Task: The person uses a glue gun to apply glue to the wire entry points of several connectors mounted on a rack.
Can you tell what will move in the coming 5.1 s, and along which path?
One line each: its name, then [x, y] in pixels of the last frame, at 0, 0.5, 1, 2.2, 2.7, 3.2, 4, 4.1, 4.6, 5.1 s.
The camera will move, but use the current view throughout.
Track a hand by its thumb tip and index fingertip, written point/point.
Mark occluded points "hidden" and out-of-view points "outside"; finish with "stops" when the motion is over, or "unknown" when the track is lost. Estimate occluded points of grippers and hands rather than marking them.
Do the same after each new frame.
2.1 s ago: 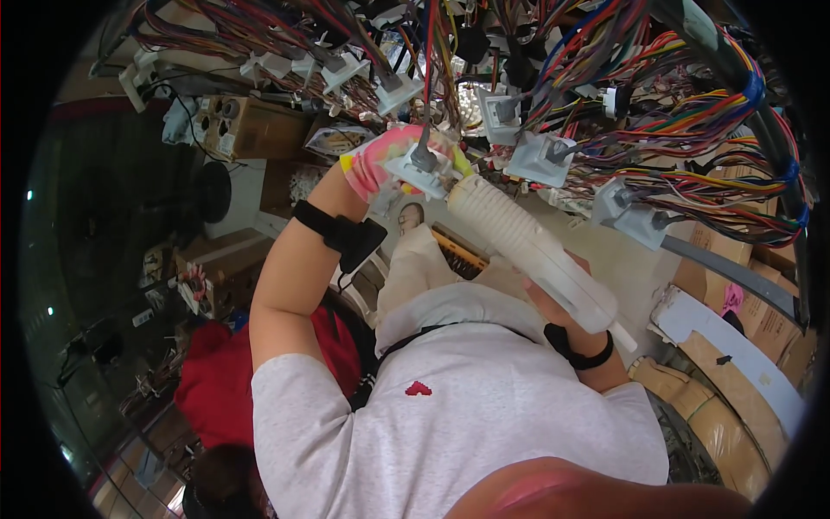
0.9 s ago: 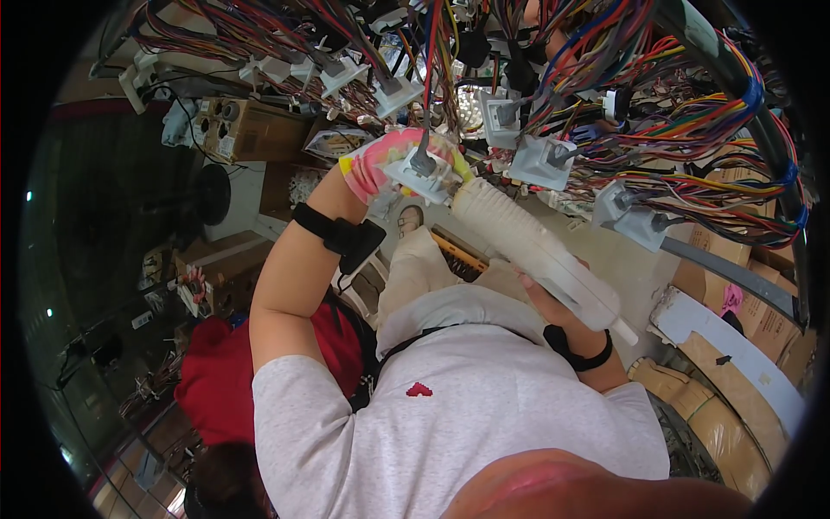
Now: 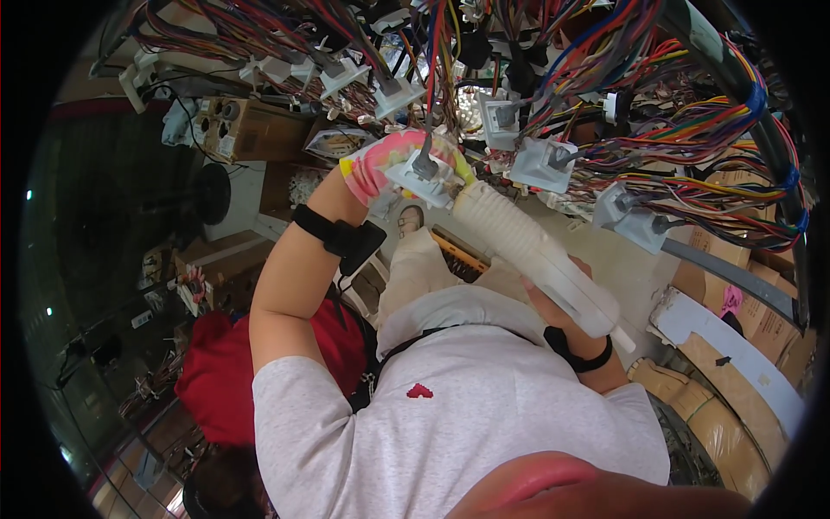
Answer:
white square wired connector: [421, 178] [421, 176] [441, 168] stops
left hand: [427, 182]/[439, 164] [434, 182]/[446, 166] [423, 141]/[452, 137] [416, 148]/[441, 131] [414, 141]/[439, 130] stops
right hand: [527, 276]/[529, 258] [526, 285]/[527, 261] [515, 292]/[522, 258] [527, 286]/[529, 273] [523, 280]/[522, 266] [521, 287]/[522, 267] [523, 292]/[527, 268] [524, 292]/[527, 268] [527, 289]/[531, 268] [534, 281]/[535, 261]

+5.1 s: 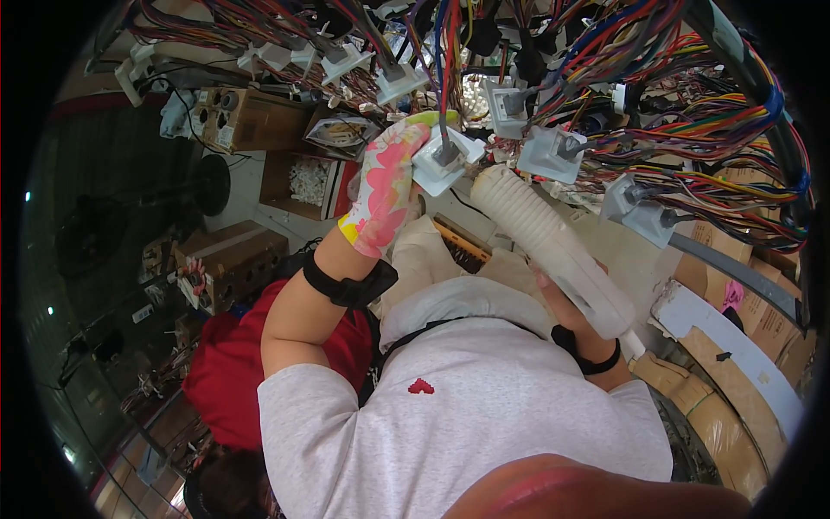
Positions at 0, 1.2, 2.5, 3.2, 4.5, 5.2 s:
white hot glue gun: [554, 248] [558, 247] [562, 253] [563, 256] [579, 250] [576, 246]
white square wired connector: [447, 160] [429, 171] [434, 169] stops
left hand: [417, 129]/[437, 122] [431, 171]/[438, 157] [414, 138]/[440, 142] [420, 138]/[443, 140] [424, 144]/[439, 145] [441, 179]/[463, 169]
right hand: [540, 273]/[541, 253] [545, 277]/[546, 259] [546, 288]/[552, 263] [548, 291]/[553, 265] [559, 292]/[560, 262] [553, 293]/[557, 246]

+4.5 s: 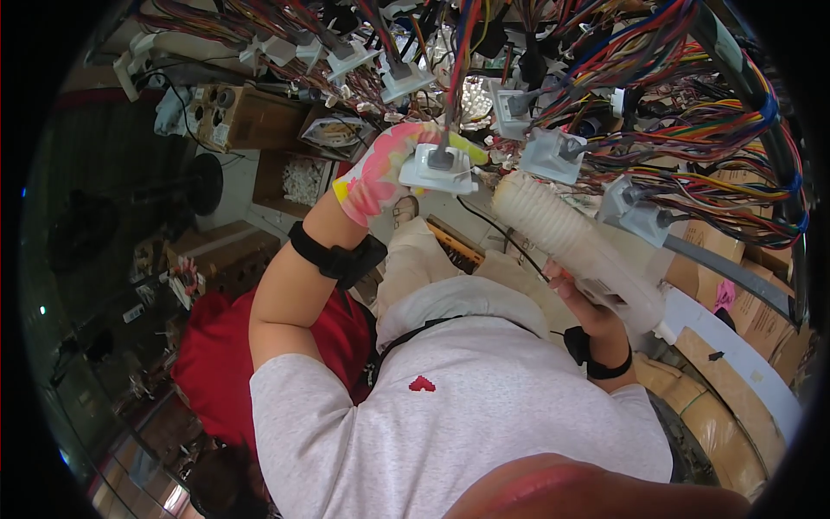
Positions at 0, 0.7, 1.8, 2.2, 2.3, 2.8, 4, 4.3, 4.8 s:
white hot glue gun: [577, 249] [576, 245] [601, 277] [575, 285] [574, 289] [564, 282] [561, 275] [553, 278] [553, 280]
white square wired connector: [438, 169] [442, 170] [484, 111] stops
white square wired connector: [512, 110] [512, 110] [512, 110] [519, 186] [529, 192] [526, 185] [520, 182] stops
left hand: [430, 143]/[442, 144] [445, 177]/[466, 168] [484, 154]/[481, 144] [486, 201]/[490, 185] [498, 206]/[500, 186] [498, 205]/[493, 177] [501, 207]/[491, 177] [497, 209]/[486, 180] [494, 207]/[486, 180]
right hand: [558, 290]/[559, 261] [554, 290]/[556, 245] [577, 317]/[587, 266] [557, 318]/[564, 292] [559, 319]/[566, 295] [547, 311]/[554, 286] [542, 295]/[540, 285] stops

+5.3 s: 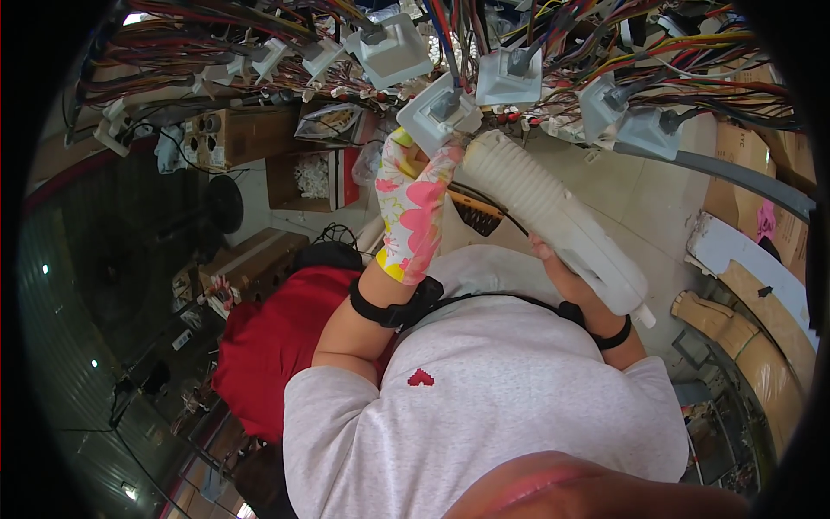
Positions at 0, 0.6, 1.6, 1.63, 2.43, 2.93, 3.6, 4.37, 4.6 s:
white square wired connector: [438, 113] [435, 114] [433, 117] [432, 117] [443, 122] [443, 120] [444, 123] stops
left hand: [454, 149]/[434, 126] [450, 150]/[431, 126] [443, 153]/[429, 132] [440, 153]/[429, 132] [408, 148]/[432, 141] [413, 142]/[435, 120] [415, 144]/[431, 121] [415, 145]/[429, 116] [413, 151]/[430, 124]

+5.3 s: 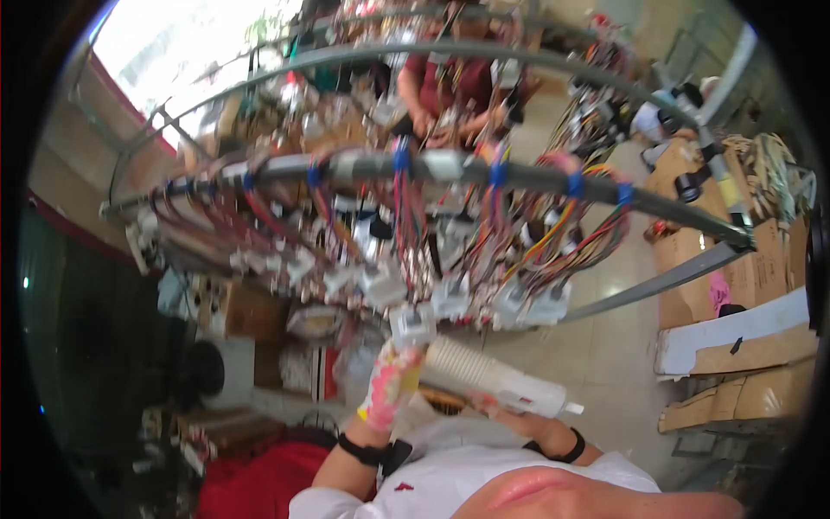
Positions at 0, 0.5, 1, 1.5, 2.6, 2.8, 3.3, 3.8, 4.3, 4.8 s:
white hot glue gun: [493, 378] [505, 373] [513, 384] [504, 393] stops
left hand: [408, 351]/[412, 342] [401, 346]/[420, 324] [418, 348]/[428, 321] [420, 346]/[425, 309] [416, 341]/[423, 305] [415, 339]/[422, 305] [412, 335]/[419, 306] [412, 338]/[422, 307] [409, 335]/[423, 314] [412, 340]/[407, 322]
right hand: [490, 411]/[482, 377] [499, 408]/[491, 375] [503, 415]/[498, 396] stops

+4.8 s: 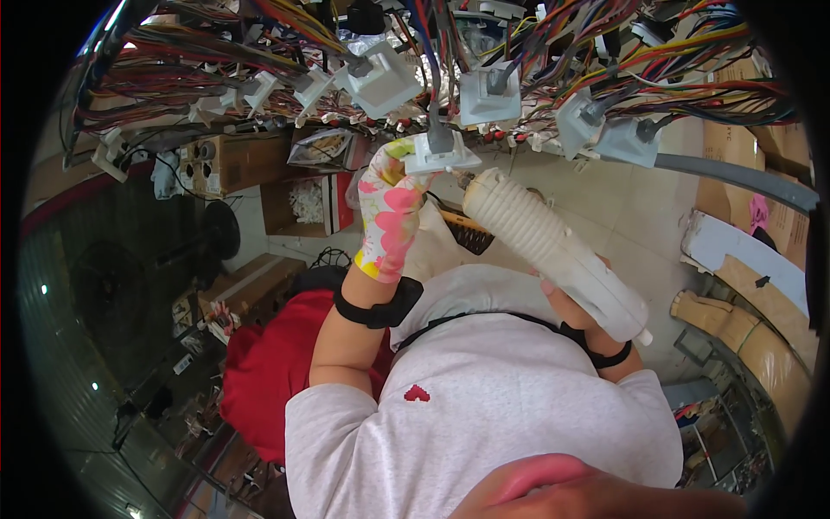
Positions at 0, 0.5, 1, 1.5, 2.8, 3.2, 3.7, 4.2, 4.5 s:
left hand: [428, 169]/[421, 142] [419, 161]/[408, 135] stops
right hand: [547, 276]/[537, 260] [540, 275]/[533, 253] [540, 276]/[534, 254] [541, 271]/[540, 258] [542, 272]/[540, 257] [547, 277]/[545, 262] [551, 277]/[548, 262] [556, 275]/[554, 256] [555, 269]/[554, 252]

